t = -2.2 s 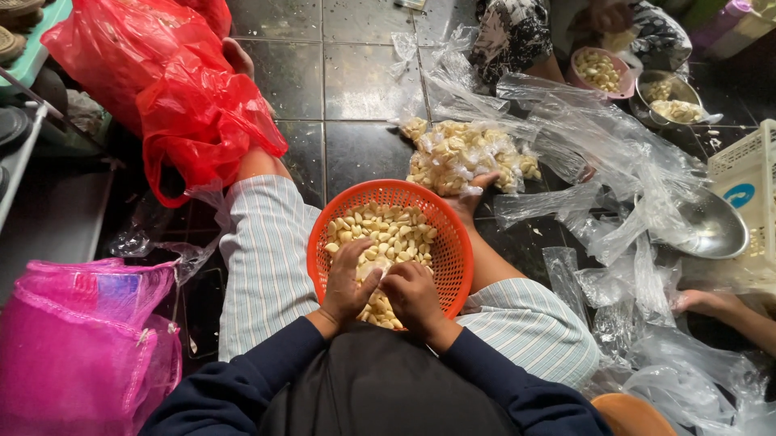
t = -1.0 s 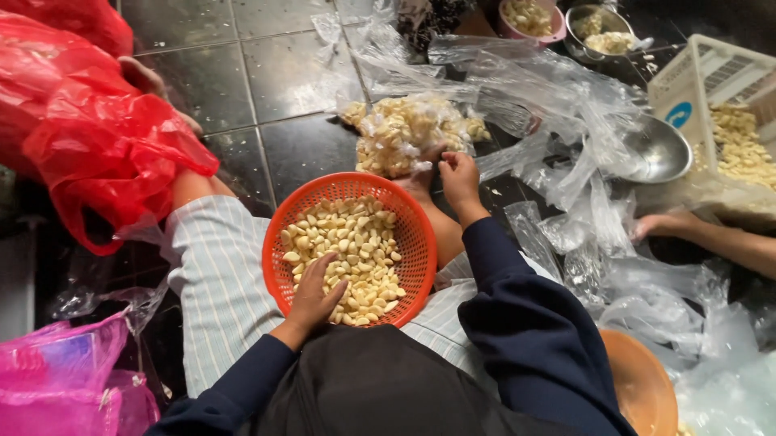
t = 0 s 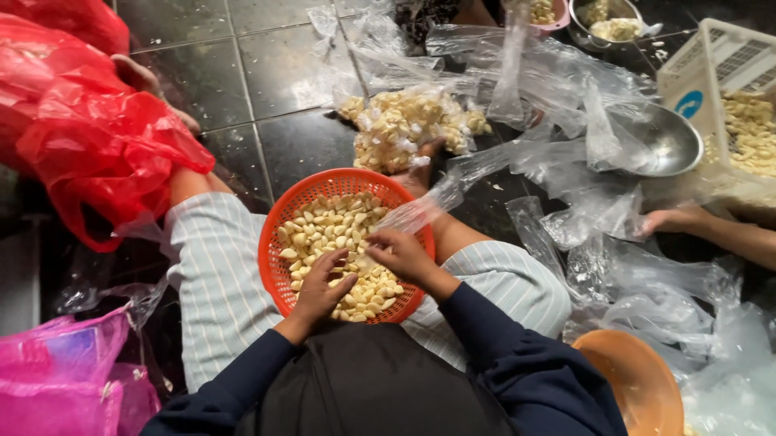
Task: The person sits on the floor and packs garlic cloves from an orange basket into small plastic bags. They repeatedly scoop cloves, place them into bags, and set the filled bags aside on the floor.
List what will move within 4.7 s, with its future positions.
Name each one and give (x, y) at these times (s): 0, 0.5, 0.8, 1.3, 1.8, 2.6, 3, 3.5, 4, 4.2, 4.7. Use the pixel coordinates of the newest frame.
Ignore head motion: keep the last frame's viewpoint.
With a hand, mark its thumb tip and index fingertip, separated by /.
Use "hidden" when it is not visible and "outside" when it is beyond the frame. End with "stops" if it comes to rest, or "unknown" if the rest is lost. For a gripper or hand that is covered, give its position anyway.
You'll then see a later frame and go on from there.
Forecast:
small clear plastic bag: (418, 212) (370, 229) (349, 237) (342, 253) (336, 255) (274, 218) (286, 224) (299, 230) (291, 241) (291, 242) (308, 246)
left hand: (358, 274)/(349, 250) (342, 265)/(343, 259) (357, 278)/(352, 269) (350, 274)/(344, 264) (339, 273)/(335, 258) (302, 250)/(297, 247) (314, 251)/(312, 248) (321, 252)/(319, 250) (337, 256)/(332, 250) stops
right hand: (373, 248)/(370, 234) (364, 256)/(363, 237) (371, 267)/(360, 256) (363, 255)/(359, 255) (361, 251)/(360, 255) (379, 239)/(392, 232) (340, 258)/(363, 245) (342, 302)/(343, 271) (340, 274)/(337, 252) (352, 269)/(340, 248) (340, 270)/(343, 250)

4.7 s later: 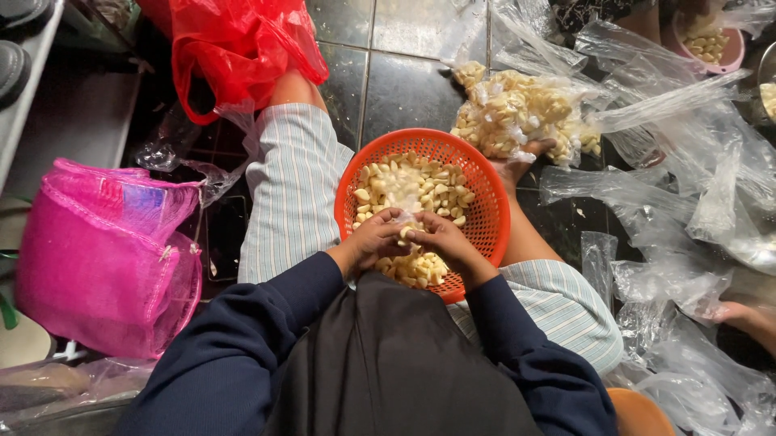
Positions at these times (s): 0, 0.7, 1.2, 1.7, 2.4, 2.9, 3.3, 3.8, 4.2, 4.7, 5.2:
small clear plastic bag: (404, 201) (411, 203) (420, 204) (414, 203) (411, 204) (410, 204) (430, 205) (418, 203) (419, 204) (419, 205) (404, 206)
left hand: (406, 224)/(404, 215) (399, 218)/(398, 216) (405, 229)/(398, 214) (391, 206)/(387, 210) (395, 212)/(392, 211) (393, 210)/(389, 209) (403, 220)/(396, 209) (394, 206)/(390, 204) (393, 206)/(390, 205) (392, 206)/(390, 205) (385, 201)/(382, 199)
right hand: (404, 233)/(411, 215) (411, 225)/(404, 211) (413, 227)/(420, 218) (390, 262)/(410, 237) (407, 224)/(405, 216) (408, 219)/(405, 198) (409, 211)/(418, 207) (408, 279)/(420, 252) (411, 284)/(409, 260) (418, 254)/(412, 243) (407, 216)/(390, 201)

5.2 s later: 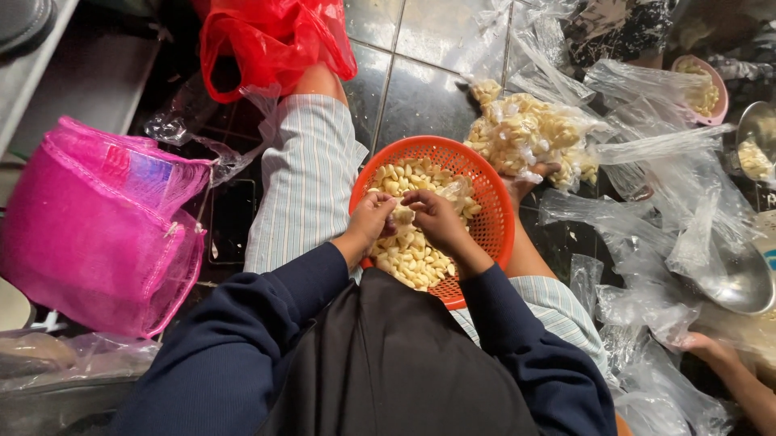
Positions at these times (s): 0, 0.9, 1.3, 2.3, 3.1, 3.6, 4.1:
small clear plastic bag: (415, 208) (423, 215) (435, 223) (427, 253) (423, 262) (435, 233) (429, 238)
left hand: (395, 201)/(392, 199) (408, 207)/(404, 197) (440, 211)/(440, 197) (413, 264)/(420, 249) (446, 254)/(446, 248) (429, 238)/(433, 240) (434, 257)/(435, 251)
right hand: (418, 218)/(402, 201) (443, 205)/(444, 201) (429, 235)/(438, 203) (459, 268)/(459, 267) (453, 264)/(453, 257) (425, 259)/(433, 256) (449, 253)/(451, 246)

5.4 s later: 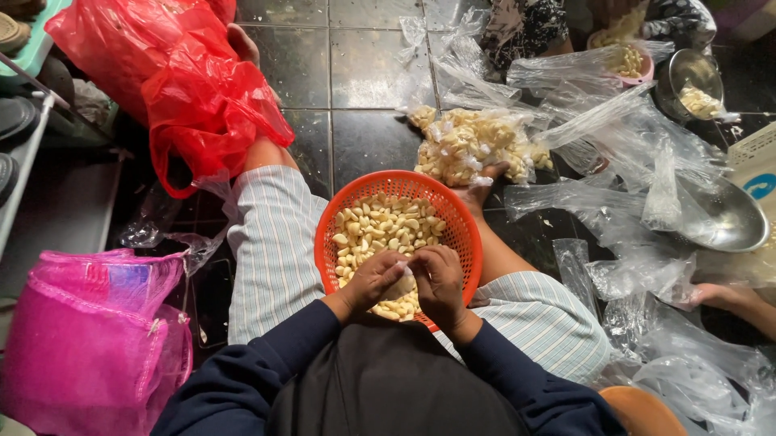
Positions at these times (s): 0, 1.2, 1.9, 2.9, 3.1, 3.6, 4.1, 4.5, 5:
small clear plastic bag: (401, 279) (428, 165) stops
left hand: (403, 263)/(411, 265) (377, 265)/(378, 254) (374, 263)/(375, 254) (370, 273)/(370, 263) stops
right hand: (410, 257)/(412, 261) (567, 288)/(579, 290) (494, 235)/(508, 225) (534, 206)/(533, 201) (528, 218)/(531, 214) (508, 218)/(509, 217) (514, 216)/(508, 210) (511, 217)/(502, 211) (511, 218)/(502, 215)

